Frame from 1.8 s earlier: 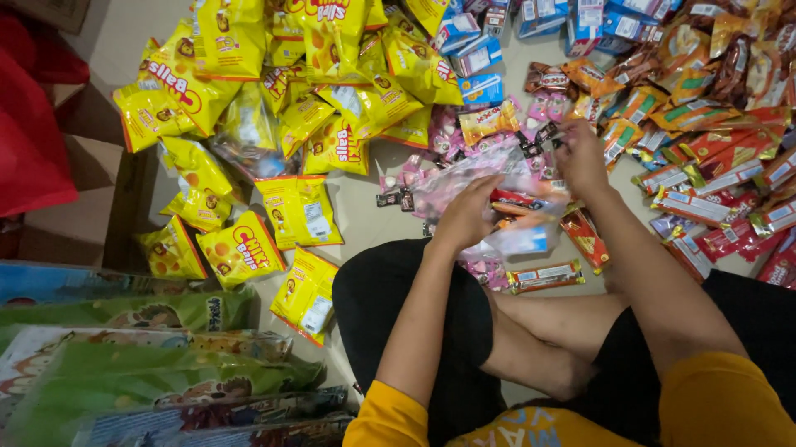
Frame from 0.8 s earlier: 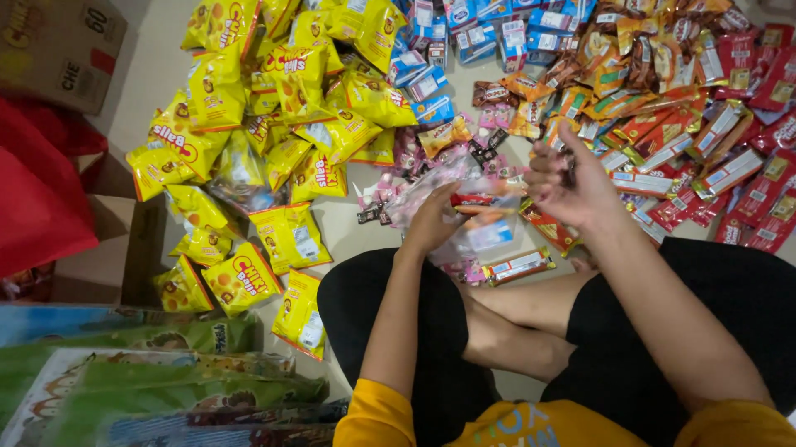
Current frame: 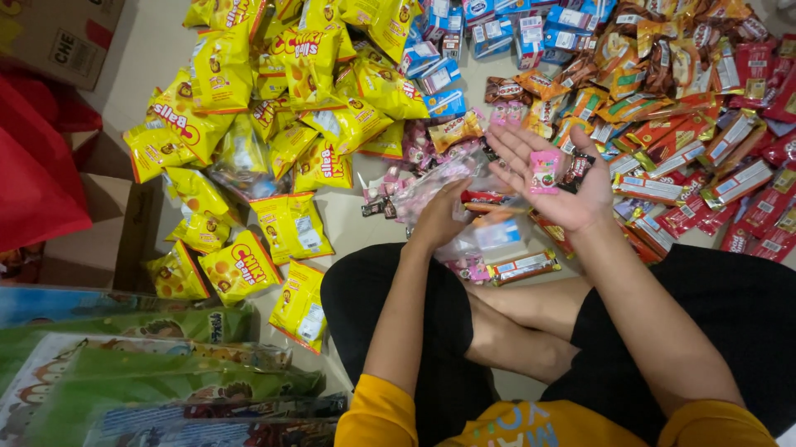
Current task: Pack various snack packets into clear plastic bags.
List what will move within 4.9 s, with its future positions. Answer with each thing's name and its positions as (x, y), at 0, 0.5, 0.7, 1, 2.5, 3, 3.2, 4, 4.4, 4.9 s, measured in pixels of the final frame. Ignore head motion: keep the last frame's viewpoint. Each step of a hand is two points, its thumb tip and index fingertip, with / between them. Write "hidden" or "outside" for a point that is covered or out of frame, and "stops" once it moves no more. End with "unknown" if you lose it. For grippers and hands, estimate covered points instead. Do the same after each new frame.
clear plastic bag: (463, 205) (470, 206) (468, 207) (466, 208) (481, 212) (480, 216) (480, 211) (475, 196) (478, 179) (489, 204)
pink and dark wrapped candies: (558, 171) (515, 192) (506, 191) hidden hidden hidden hidden hidden hidden hidden
yellow Chiki Balls packet: (346, 123) (346, 123) (346, 123) (346, 123) (346, 123) (346, 123) (346, 123) (349, 133) (476, 205) (529, 200)
left hand: (475, 219)/(471, 179) (476, 223)/(473, 182) (475, 226)/(474, 181) (475, 223)/(472, 181) (462, 221)/(480, 190) (458, 233)/(475, 213) (454, 230)/(469, 203) (348, 144)/(356, 152) (462, 206)/(448, 209) (524, 222)/(497, 203)
right hand: (574, 130)/(508, 123) (510, 168)/(488, 178) (495, 181)/(480, 176) (489, 201)/(475, 184) (536, 230)/(540, 220) (530, 224)/(522, 207) (539, 222)/(526, 203) (536, 209)/(522, 197) (504, 226)/(508, 184) (543, 199)/(542, 195)

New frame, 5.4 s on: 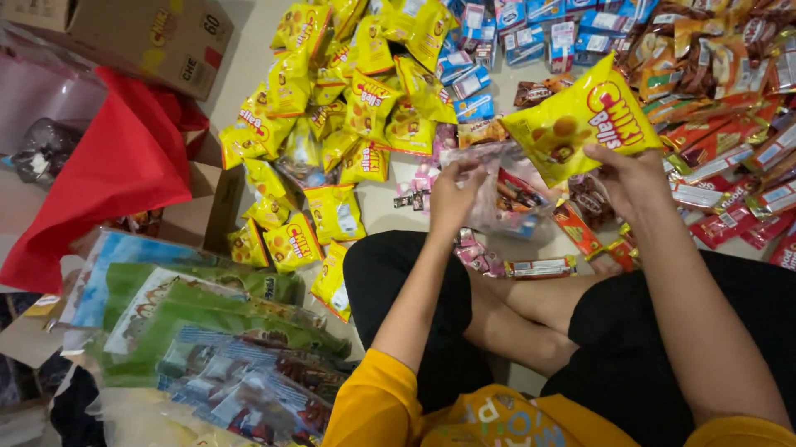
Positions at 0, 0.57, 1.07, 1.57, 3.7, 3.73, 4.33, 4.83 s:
clear plastic bag: (500, 189) (504, 195) (499, 197) (471, 181) outside outside outside hidden
yellow Chiki Balls packet: (581, 124) (537, 177) (523, 178) (474, 168) outside outside outside hidden
left hand: (484, 168)/(482, 163) (481, 186)/(479, 187) (475, 190)/(476, 191) (421, 147)/(427, 156) outside outside (227, 425)/(222, 428) (412, 318)/(399, 300)
right hand: (584, 151)/(603, 130) (536, 195)/(562, 176) (550, 207)/(550, 203) (581, 142)/(588, 89) unknown

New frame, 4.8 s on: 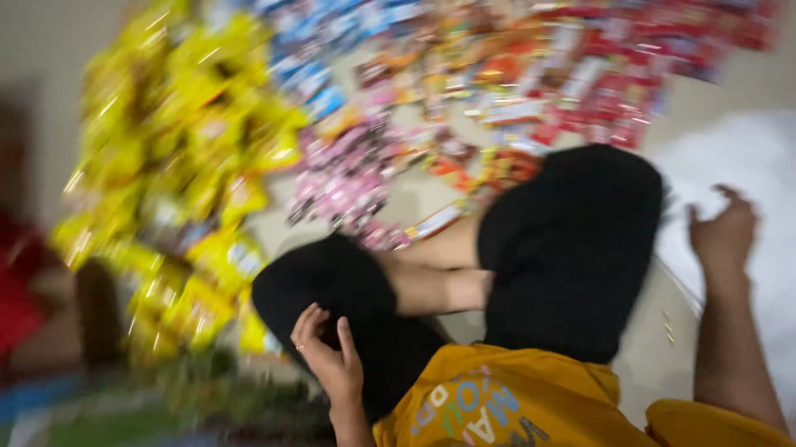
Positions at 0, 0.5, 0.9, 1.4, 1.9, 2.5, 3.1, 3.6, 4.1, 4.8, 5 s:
clear plastic bag: hidden (748, 231) (748, 231) (749, 229) (750, 216) (746, 172) (455, 58) (378, 146) (385, 160) (332, 184) (349, 151)
left hand: (339, 321)/(321, 311) (347, 304)/(331, 297) (347, 305)/(331, 295) (349, 304)/(335, 296) (348, 303)/(333, 295) (347, 302)/(332, 294) (317, 243)/(306, 239) (371, 225)/(358, 205) (344, 218)/(355, 222) (318, 188)/(318, 150) (331, 168)/(334, 127)
right hand: (693, 206)/(717, 187) (651, 257)/(692, 236) (647, 268)/(689, 240) (690, 263)/(692, 249) (707, 236)/(712, 233) (728, 199)/(739, 199) (430, 145)/(429, 143) (414, 191)/(413, 185) (416, 183)/(416, 176) (351, 133)/(352, 123) (340, 99)/(344, 69)

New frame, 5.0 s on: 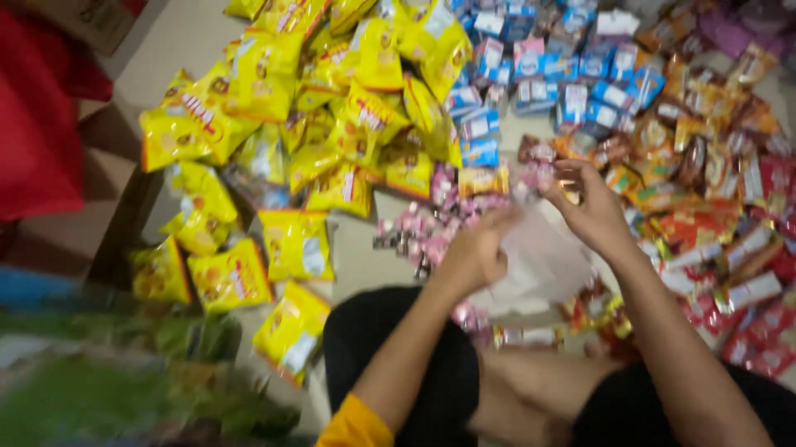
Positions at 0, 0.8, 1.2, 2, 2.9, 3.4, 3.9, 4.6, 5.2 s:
clear plastic bag: (535, 258) (536, 238) (513, 271) (540, 250) (547, 262) (536, 270) (534, 265) (545, 268) (543, 269)
small blue milk carton: (572, 107) (578, 114) (524, 257) (522, 273) (524, 284) (527, 290) (524, 281) (525, 286) (524, 288)
orange snack packet: hidden hidden hidden hidden (620, 201) (556, 238) (527, 257) (526, 268) (524, 270)
left hand: (496, 255)/(524, 218) (498, 247)/(523, 205) (487, 272)/(514, 232) (502, 278)/(524, 231) (502, 286)/(529, 238) (500, 286)/(524, 237) stops
right hand: (541, 191)/(559, 164) (577, 121)/(596, 113) (535, 275)/(534, 240) (583, 209)/(579, 195) (626, 226)/(650, 193) (565, 263)/(567, 238) (538, 261)/(536, 252) (622, 289)/(653, 262) (676, 245)/(691, 233)

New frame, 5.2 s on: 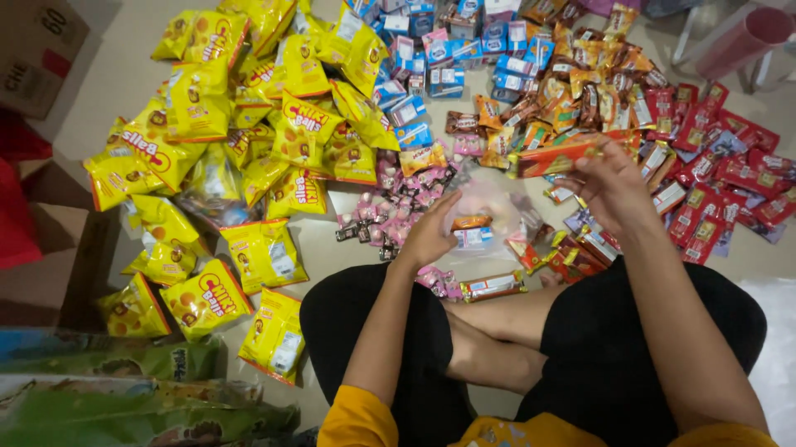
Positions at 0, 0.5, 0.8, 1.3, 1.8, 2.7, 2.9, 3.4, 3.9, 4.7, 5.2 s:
clear plastic bag: (485, 217) (482, 214) (482, 216) (486, 216) (485, 224) (480, 218) (486, 212) (490, 209) (472, 207) (462, 203) (475, 203)
small blue milk carton: (473, 237) (475, 235) (477, 230) (479, 235) (476, 243) (481, 228) (486, 226) (483, 226) (473, 231) stops
long red-orange wafer bar: (566, 155) (504, 169) (485, 204) (474, 215) (474, 217) (458, 209) stops
red Good Time cookie packet: hidden hidden hidden hidden hidden hidden hidden hidden (611, 139) (460, 212) (466, 218)
left hand: (451, 242)/(461, 191) (453, 239)/(463, 190) (452, 234)/(465, 185) (456, 237)/(467, 187) (451, 233)/(457, 188) (460, 239)/(452, 189) (461, 240)/(454, 187) (461, 240)/(456, 186) (460, 245)/(451, 191) (453, 244)/(445, 189) (453, 246)/(444, 190)
right hand: (577, 164)/(586, 151) (523, 188)/(521, 174) (489, 218)/(491, 202) (495, 211)/(491, 212) (529, 194)/(516, 185) (646, 161)/(645, 150) (664, 210)/(661, 191) (659, 214)/(727, 194) (621, 138)/(611, 127) (475, 211)/(473, 203) (531, 175)/(517, 163)

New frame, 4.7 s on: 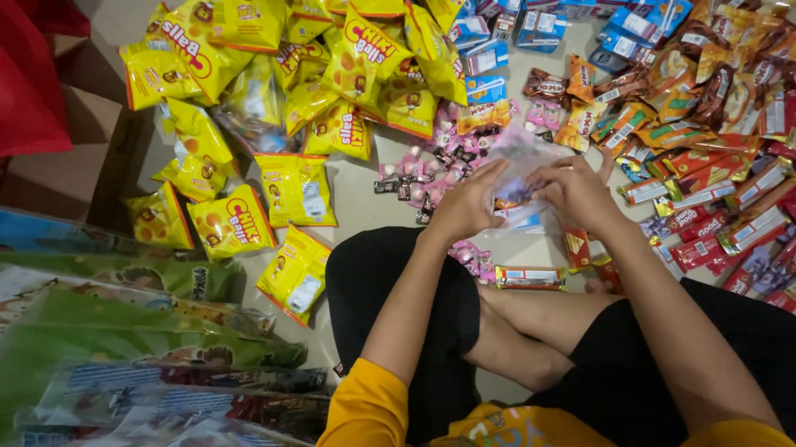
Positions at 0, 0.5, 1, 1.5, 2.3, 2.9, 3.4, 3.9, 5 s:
clear plastic bag: (522, 184) (537, 186) (536, 186) (518, 188) (545, 199) (537, 196) stops
red Good Time cookie packet: (516, 192) (522, 201) (519, 202) (514, 204) (530, 212) stops
pink and dark wrapped candies: hidden hidden hidden hidden hidden hidden (446, 137) (438, 143) (504, 163)
left hand: (502, 228)/(508, 164) (501, 231)/(508, 165) (493, 229)/(503, 165) (492, 234)/(508, 171) (511, 235)/(525, 167) (449, 171)/(453, 140) (459, 145)/(454, 135) (414, 121)/(422, 106) (504, 173)/(501, 163)
right hand: (535, 195)/(534, 186) (612, 167)/(600, 149) (630, 215)/(628, 214) (562, 194)/(560, 191) (561, 219)/(553, 192) (564, 225)/(555, 188) (563, 225)/(553, 190) (567, 226)/(554, 187) (561, 225)/(556, 186)

